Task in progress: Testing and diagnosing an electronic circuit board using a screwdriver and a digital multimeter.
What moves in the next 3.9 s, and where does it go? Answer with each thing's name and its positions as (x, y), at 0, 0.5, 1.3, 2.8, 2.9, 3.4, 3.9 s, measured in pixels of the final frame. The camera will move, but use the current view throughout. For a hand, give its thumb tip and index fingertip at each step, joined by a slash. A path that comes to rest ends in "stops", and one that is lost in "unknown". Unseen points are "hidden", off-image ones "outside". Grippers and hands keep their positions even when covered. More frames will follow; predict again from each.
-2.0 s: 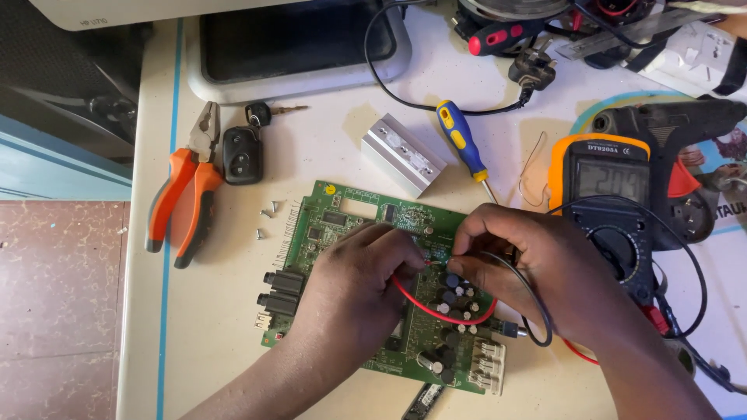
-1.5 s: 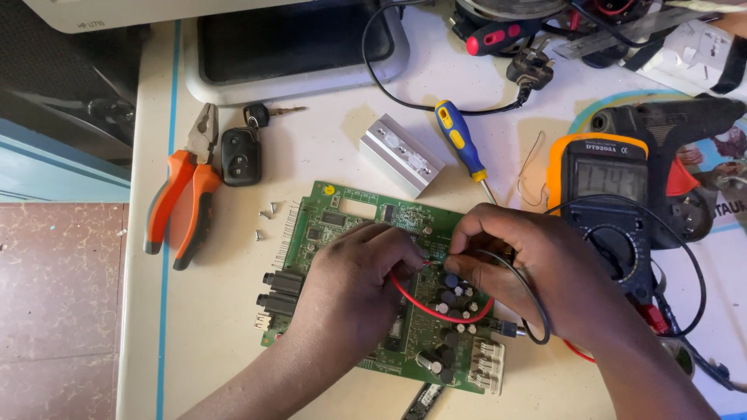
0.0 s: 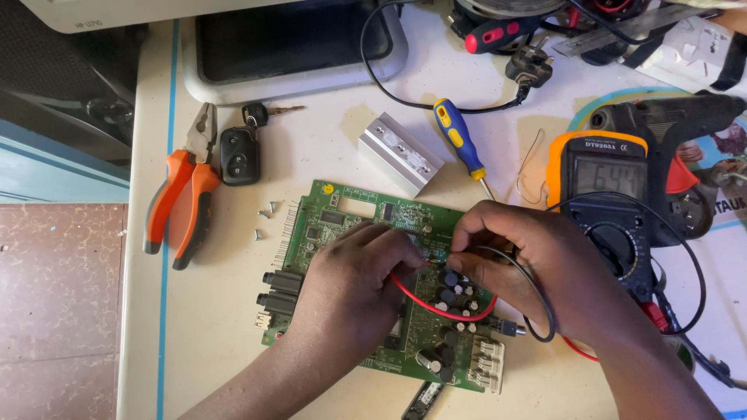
left hand: (400, 269)/(411, 266) (400, 270)/(410, 267) (402, 271)/(410, 268) (400, 276)/(412, 276) (398, 279)/(412, 275) (403, 275)/(419, 269) (407, 286)/(418, 277)

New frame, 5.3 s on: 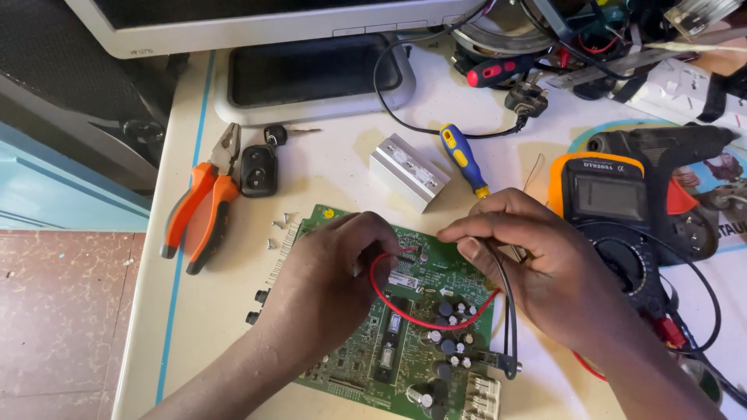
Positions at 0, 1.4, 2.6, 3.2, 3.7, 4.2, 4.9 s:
black multimeter test lead: (508, 289) (487, 289) (472, 285) stops
right hand: (463, 244)/(439, 238) (443, 250)/(435, 240) (434, 251)/(430, 247) (438, 254)/(431, 247) (434, 257)/(434, 252) (437, 251)/(429, 249) (441, 253)/(432, 245)

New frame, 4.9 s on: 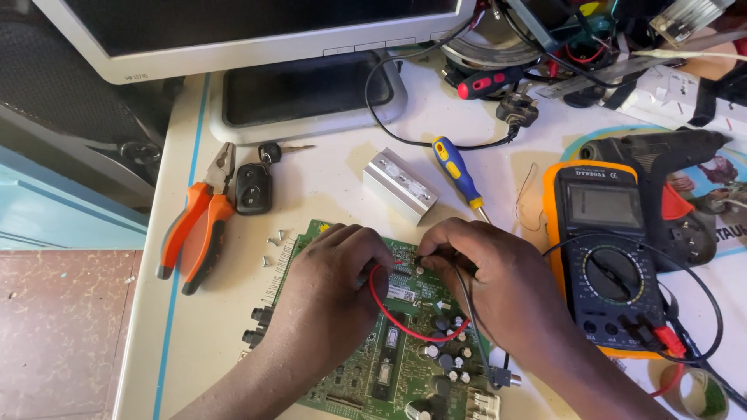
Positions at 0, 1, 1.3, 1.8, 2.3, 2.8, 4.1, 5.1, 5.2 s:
red multimeter test lead: (402, 328) (402, 329) (402, 327) (401, 328) (401, 327) (406, 338) (406, 409) (424, 391) (431, 379)
black multimeter test lead: (467, 297) (468, 299) (467, 297) (467, 298) (468, 302) (490, 308) (498, 328) stops
left hand: (375, 272)/(384, 273) (375, 275)/(386, 273) (376, 271)/(386, 270) (375, 274)/(384, 275) (374, 273)/(385, 272) (396, 284)/(405, 281) (397, 312)/(392, 318) (402, 314)/(397, 319) (402, 317)/(396, 319)
right hand: (437, 266)/(427, 259) (434, 265)/(424, 261) (436, 266)/(424, 262) (435, 264)/(424, 263) (440, 267)/(427, 260) (430, 269)/(434, 258) (445, 306)/(448, 300) stops

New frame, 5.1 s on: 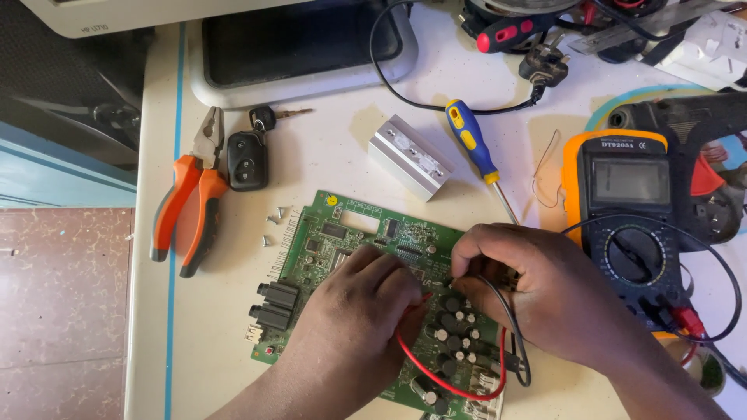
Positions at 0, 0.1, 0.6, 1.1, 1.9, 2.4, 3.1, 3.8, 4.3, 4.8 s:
red multimeter test lead: (437, 380) (444, 369) (452, 352) (447, 345) (436, 346) (395, 361) outside (378, 415) stops
black multimeter test lead: (510, 315) (510, 316) (512, 317) (525, 301) (493, 335) (534, 337) (449, 338) (445, 339) (450, 340) (451, 348)
left hand: (414, 301)/(409, 307) (414, 303)/(408, 308) (415, 300)/(404, 312) (411, 300)/(404, 310) (425, 315)/(412, 302) (328, 340)/(330, 338) (342, 361)/(340, 365) (353, 352)/(347, 359) (350, 352)/(345, 365) (353, 355)/(351, 360)
right hand: (464, 288)/(464, 286) (462, 287)/(462, 284) (464, 287)/(465, 286) (460, 273)/(454, 265) (440, 314)/(438, 296) (456, 281)/(424, 287) (376, 324)/(389, 321) (380, 325)/(375, 320) (379, 329)/(379, 325) (379, 334)/(379, 331)

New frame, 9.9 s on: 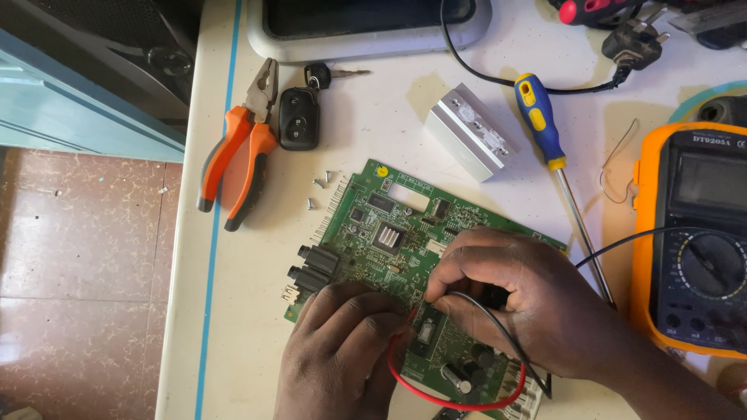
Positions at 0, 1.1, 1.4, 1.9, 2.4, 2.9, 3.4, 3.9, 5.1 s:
red multimeter test lead: (437, 401) (437, 403) (430, 412) (411, 412) (423, 405) (423, 406) (425, 407) (410, 392) (422, 319)
black multimeter test lead: (504, 329) (505, 329) (504, 326) (503, 326) (505, 327) (505, 328) (503, 328) (521, 305) (507, 295)
left hand: (409, 324)/(408, 326) (412, 324)/(408, 326) (410, 321)/(407, 316) (412, 324)/(410, 319) (408, 316)/(413, 303) (408, 313)/(414, 301) (409, 315)/(415, 303) (374, 289)/(382, 294) (413, 242)/(411, 246)
right hand: (432, 297)/(434, 304) (435, 298)/(432, 302) (430, 297)/(431, 299) (431, 297)/(430, 298) (433, 297)/(436, 302) (432, 298)/(436, 302) (434, 296)/(435, 301) (465, 258)/(476, 251) (447, 263)/(456, 257)

